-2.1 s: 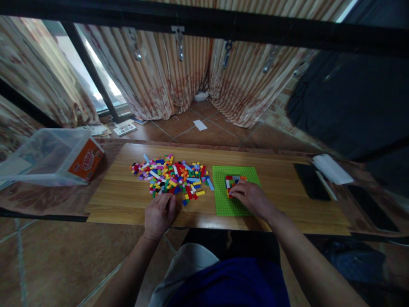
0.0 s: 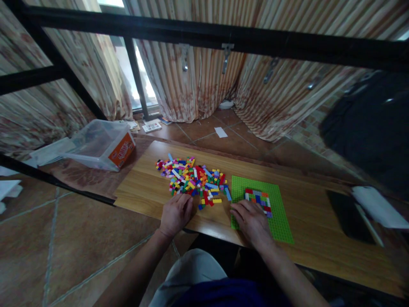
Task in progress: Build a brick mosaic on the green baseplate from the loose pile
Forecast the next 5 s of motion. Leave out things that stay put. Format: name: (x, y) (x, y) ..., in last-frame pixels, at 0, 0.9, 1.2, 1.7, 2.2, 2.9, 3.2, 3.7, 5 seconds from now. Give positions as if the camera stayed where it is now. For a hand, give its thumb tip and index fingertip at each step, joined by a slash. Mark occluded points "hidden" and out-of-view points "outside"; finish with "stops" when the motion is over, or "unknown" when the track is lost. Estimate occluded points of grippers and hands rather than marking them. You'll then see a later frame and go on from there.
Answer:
small purple brick: (232, 210) (229, 212) (248, 222) (250, 206) stops
right hand: (231, 209)/(229, 208) (231, 213)/(225, 207) (250, 225)/(243, 221) (253, 207)/(249, 205) (252, 206)/(248, 205) (254, 204)/(250, 203) (253, 203)/(252, 201) (251, 203)/(250, 202) (212, 206)/(207, 201)

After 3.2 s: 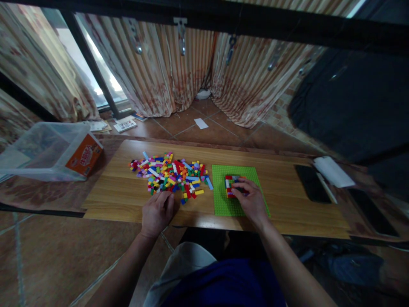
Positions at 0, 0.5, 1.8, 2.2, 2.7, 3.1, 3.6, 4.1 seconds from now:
red brick: hidden (193, 193) (190, 195) (194, 193) (241, 208) (259, 205) (260, 203) (256, 203)
right hand: (233, 188)/(232, 187) (231, 189)/(231, 188) (194, 199)/(189, 195) (198, 198)/(193, 197) (241, 212)/(238, 208) (262, 205)/(256, 203) (265, 203)/(259, 200) (255, 205)/(254, 199)

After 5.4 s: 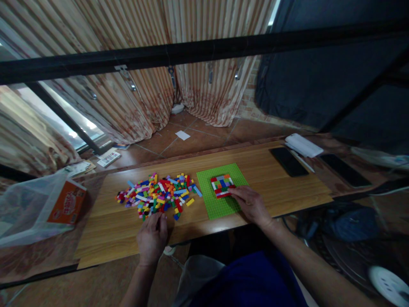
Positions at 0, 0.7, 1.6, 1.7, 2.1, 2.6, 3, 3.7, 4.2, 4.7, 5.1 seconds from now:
left hand: (164, 216)/(164, 218) (164, 217)/(166, 219) (164, 219)/(166, 220) (162, 220)/(166, 221) (157, 223)/(163, 222) (164, 226)/(167, 225) (163, 227)/(167, 227) (160, 225)/(163, 224) (161, 224)/(164, 223) (162, 222)/(164, 221) (164, 221)/(164, 221)
right hand: (233, 195)/(226, 192) (190, 213)/(184, 212) (186, 198)/(184, 203) (187, 198)/(184, 203) (173, 206)/(167, 207) (171, 203)/(166, 205) (152, 212)/(151, 211) (150, 212)/(152, 210) (149, 209)/(154, 207) (228, 197)/(228, 196) (231, 195)/(233, 195)

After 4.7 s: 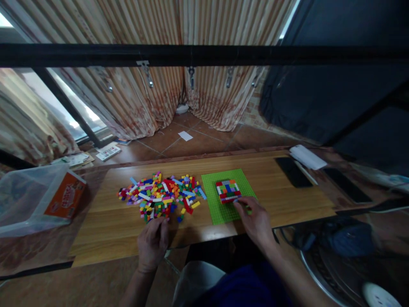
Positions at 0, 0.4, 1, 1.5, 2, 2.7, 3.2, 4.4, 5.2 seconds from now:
green baseplate with brick mosaic: (230, 194) (230, 194) (230, 194) (230, 194) (230, 194) (230, 194) (230, 194) (230, 194) (247, 188)
right hand: (235, 203)/(234, 202) (238, 201)/(238, 201) (236, 199)/(239, 201) (236, 198)/(239, 201) (240, 199)/(240, 202) (238, 199)/(233, 198) (238, 200)/(235, 199) (237, 198)/(235, 195) (239, 189)/(242, 171)

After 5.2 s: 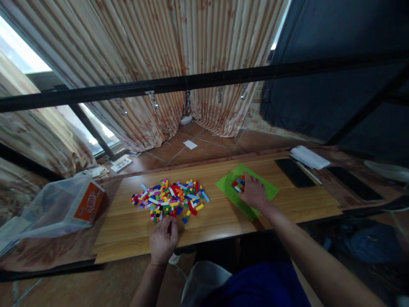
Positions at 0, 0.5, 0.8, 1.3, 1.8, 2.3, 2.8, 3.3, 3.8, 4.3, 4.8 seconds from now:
green baseplate with brick mosaic: (247, 189) (236, 195) (231, 194) stops
long light blue brick: (205, 196) (205, 196) (205, 196) (201, 198) (188, 196) (190, 198) (195, 176) (180, 191) (195, 194) (253, 189) (256, 194)
left hand: (175, 221)/(175, 222) (174, 222)/(176, 223) (174, 222)/(176, 223) (174, 222)/(177, 222) (183, 229)/(180, 225) (183, 228)/(182, 229) (181, 227)/(181, 229) (180, 227)/(180, 229) (179, 226)/(180, 227) (179, 224)/(179, 226) (179, 223)/(178, 224)
right hand: (241, 191)/(242, 174) (243, 201)/(224, 184) (234, 204)/(213, 188) (203, 203)/(196, 194) (190, 201)/(184, 194) (195, 202)/(189, 197) (196, 178)/(195, 178) (181, 190)/(180, 190) (195, 196)/(196, 195) (256, 190)/(254, 189) (259, 194)/(257, 193)

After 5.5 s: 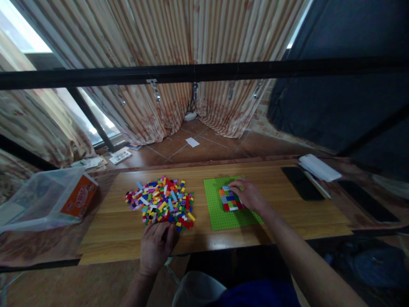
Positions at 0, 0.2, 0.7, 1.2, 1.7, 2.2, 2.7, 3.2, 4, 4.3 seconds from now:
right hand: (231, 187)/(228, 190) (228, 188)/(225, 190) (227, 190)/(226, 192) (227, 189)/(226, 193) (227, 191)/(225, 192) (221, 188)/(223, 193) (221, 189)/(222, 194) (226, 188)/(225, 191) (227, 187)/(226, 189) (198, 219)/(195, 216)

